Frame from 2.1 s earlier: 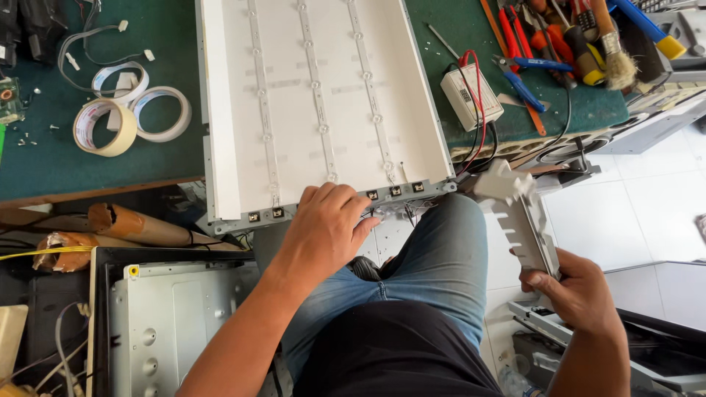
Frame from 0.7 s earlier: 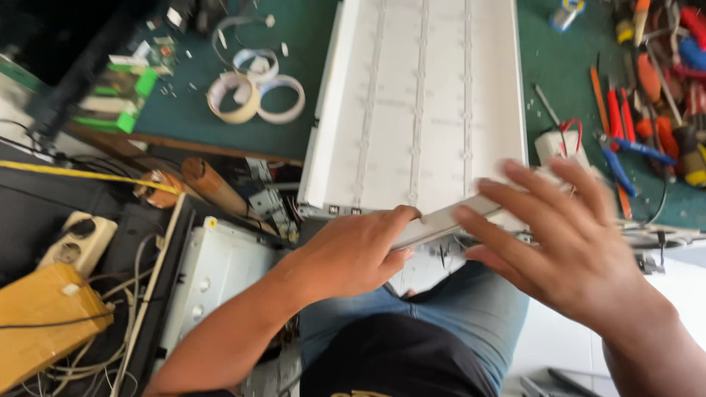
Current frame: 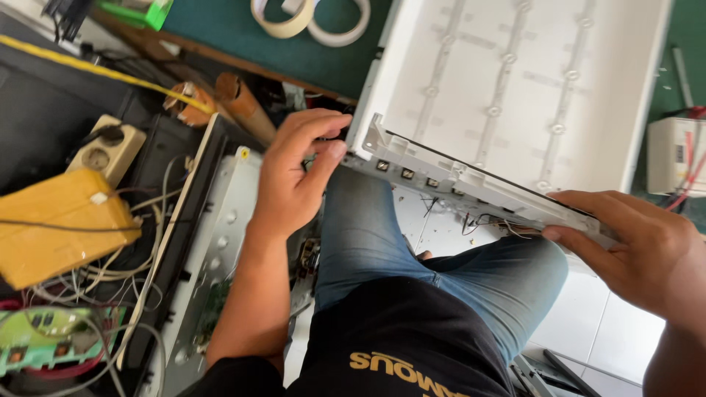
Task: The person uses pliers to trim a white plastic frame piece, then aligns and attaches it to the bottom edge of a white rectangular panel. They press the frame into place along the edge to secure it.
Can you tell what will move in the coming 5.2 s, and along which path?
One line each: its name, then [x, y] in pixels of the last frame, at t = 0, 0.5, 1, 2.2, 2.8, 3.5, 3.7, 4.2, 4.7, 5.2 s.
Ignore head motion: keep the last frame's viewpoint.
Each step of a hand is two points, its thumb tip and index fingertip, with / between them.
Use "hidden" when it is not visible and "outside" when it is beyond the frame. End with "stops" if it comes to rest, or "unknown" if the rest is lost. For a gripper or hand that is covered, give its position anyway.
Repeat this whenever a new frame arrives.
long white plastic frame piece: [480, 185] [458, 187] [455, 186] [474, 192] [472, 193] [474, 190] [477, 189] [481, 191] [479, 187] [489, 195]
left hand: [337, 144]/[347, 121] [345, 154]/[349, 133] [346, 152]/[345, 130] [351, 155]/[340, 131] [350, 158]/[338, 133] [357, 156]/[348, 131] [356, 155]/[345, 128] [382, 183]/[382, 179] [385, 151]/[362, 149] [398, 151]/[377, 157]
right hand: [551, 236]/[560, 199] [526, 233]/[529, 195] [519, 228]/[525, 191] [618, 243]/[638, 222] [610, 241]/[634, 226] [611, 238]/[625, 225] [622, 237]/[644, 217] [581, 237]/[530, 235] [563, 213]/[535, 219] [581, 215]/[547, 233]

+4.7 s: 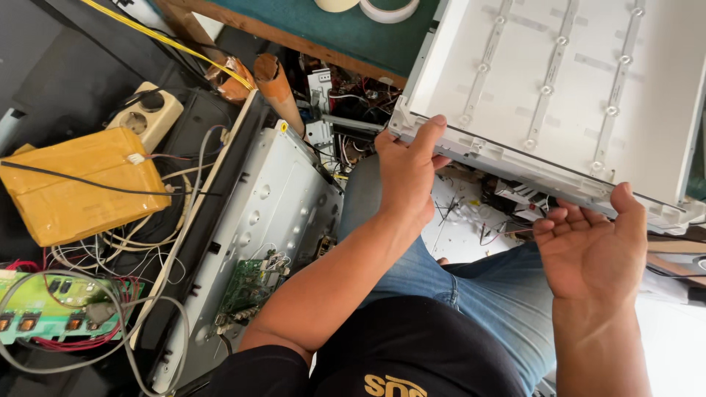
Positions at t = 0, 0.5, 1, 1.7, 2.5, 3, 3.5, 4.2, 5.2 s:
long white plastic frame piece: [529, 165] [540, 173] [524, 170] [521, 177] [560, 171] [549, 155] [536, 170] [553, 163] [529, 174]
left hand: [437, 120]/[403, 127] [448, 123]/[420, 135] [501, 149]/[460, 151] [492, 189]/[476, 191] [586, 201]/[592, 177] [593, 174]/[584, 171] [552, 203]/[552, 202] [569, 197]/[557, 175] [478, 169]/[479, 147]
right hand: [622, 192]/[585, 203] [643, 195]/[599, 218] [633, 188]/[607, 204] [647, 246]/[626, 243] [662, 233]/[680, 201] [654, 244]/[645, 217] [653, 249]/[643, 227] [661, 229]/[675, 199] [648, 230]/[665, 203]

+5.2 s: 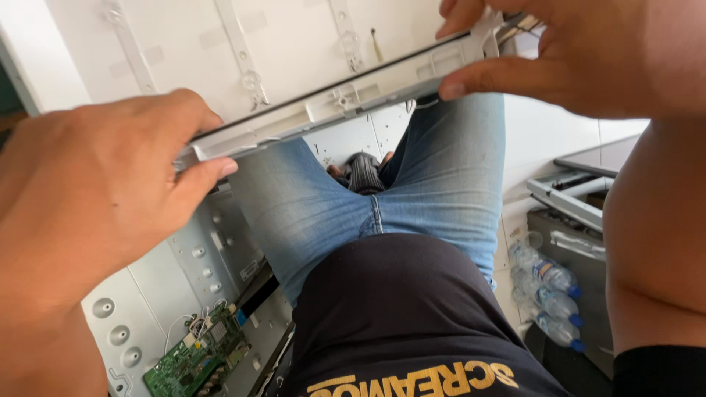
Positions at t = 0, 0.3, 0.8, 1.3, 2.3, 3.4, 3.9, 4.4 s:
long white plastic frame piece: [281, 121] [273, 120] [264, 128] [282, 127] [243, 110] [168, 46] [273, 121] [232, 132]
left hand: [221, 166]/[200, 136] [227, 163]/[174, 167] [226, 164]/[185, 161] [220, 169]/[206, 142] [337, 85]/[333, 69] [254, 104]/[227, 50] [120, 193]/[63, 164] [38, 184]/[50, 155]
right hand: [453, 87]/[457, 30] [442, 83]/[452, 33] [474, 87]/outside [447, 98]/[469, 24] [477, 81]/[484, 51] unknown

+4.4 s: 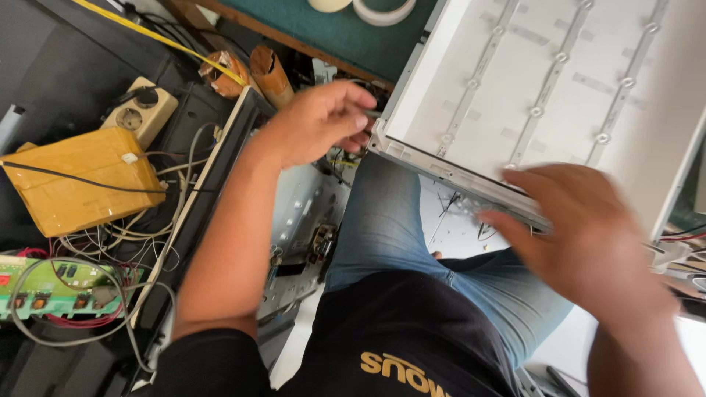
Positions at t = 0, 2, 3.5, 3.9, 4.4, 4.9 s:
long white plastic frame piece: [507, 196] [653, 342] [539, 307] [600, 339] [552, 332] [516, 282]
left hand: [361, 123]/[373, 113] [403, 176]/[398, 153] [496, 186]/[523, 188] [506, 204]/[514, 194] [430, 212]/[440, 192] [432, 268]/[442, 237]
right hand: [483, 222]/[507, 178] [642, 338]/[638, 306] [552, 324]/[542, 308] [619, 345]/[590, 321] [559, 335]/[554, 315] [603, 374]/[665, 313]

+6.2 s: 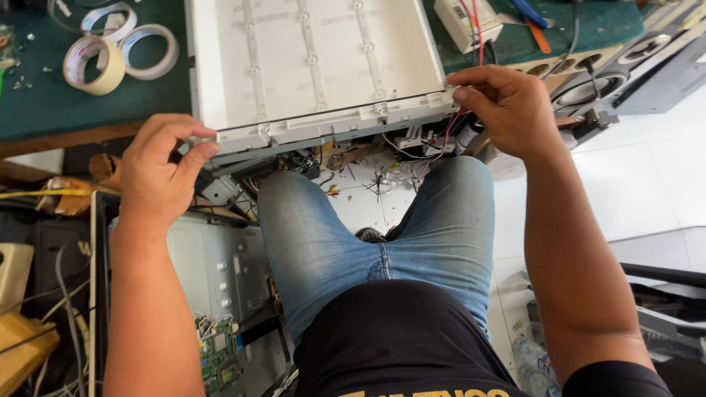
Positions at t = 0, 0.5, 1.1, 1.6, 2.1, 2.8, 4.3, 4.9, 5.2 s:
long white plastic frame piece: [328, 122] [325, 123] [324, 120] [326, 122] [329, 126] [327, 127] outside outside outside
white rectangular LED backlight panel: [307, 33] [307, 33] [307, 33] [307, 33] [307, 33] [307, 33] outside outside outside
left hand: [213, 140]/[208, 135] [218, 146]/[214, 136] [241, 127]/[253, 144] [262, 113]/[248, 138] [308, 123]/[297, 147] [345, 110]/[341, 122] [254, 1]/[247, 8] outside outside
right hand: [457, 91]/[451, 82] [457, 91]/[450, 79] [397, 107]/[384, 135] [362, 99]/[371, 127] [440, 90]/[427, 125] [422, 90]/[411, 107] [375, 6]/outside outside outside

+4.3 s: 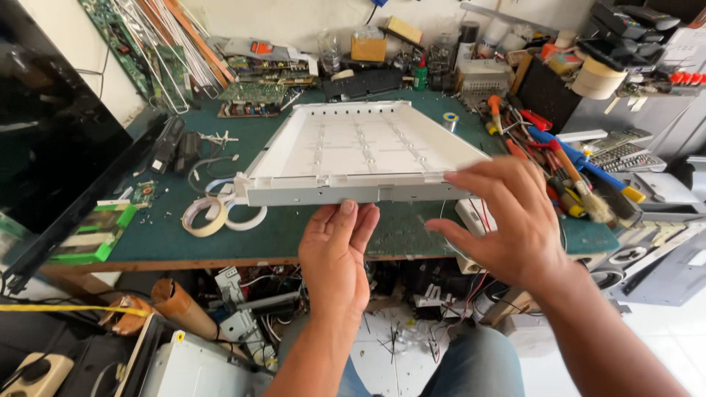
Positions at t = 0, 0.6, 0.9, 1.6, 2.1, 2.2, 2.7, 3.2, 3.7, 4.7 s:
long white plastic frame piece: [370, 180] [364, 167] [363, 161] [365, 140] [362, 149] [363, 150] [380, 155] [376, 159] [371, 155] [357, 168]
white rectangular LED backlight panel: [364, 143] [358, 131] [356, 128] [344, 121] [345, 125] [346, 124] [358, 124] stops
left hand: [348, 206]/[340, 207] [355, 194]/[344, 197] [358, 187]/[346, 187] [371, 201]/[359, 195] [325, 166]/[311, 148] [325, 165]/[312, 149] [314, 177]/[299, 154] [306, 182]/[293, 157] [303, 179]/[288, 154] [404, 181]/[399, 156]
right hand: [426, 223]/[444, 180] [406, 186]/[399, 159] [407, 182]/[400, 146] [408, 166]/[406, 129] [412, 177]/[411, 139] [413, 178]/[411, 139] [458, 187]/[467, 129] [468, 187]/[476, 152] [465, 181]/[474, 148] [452, 188]/[460, 157]

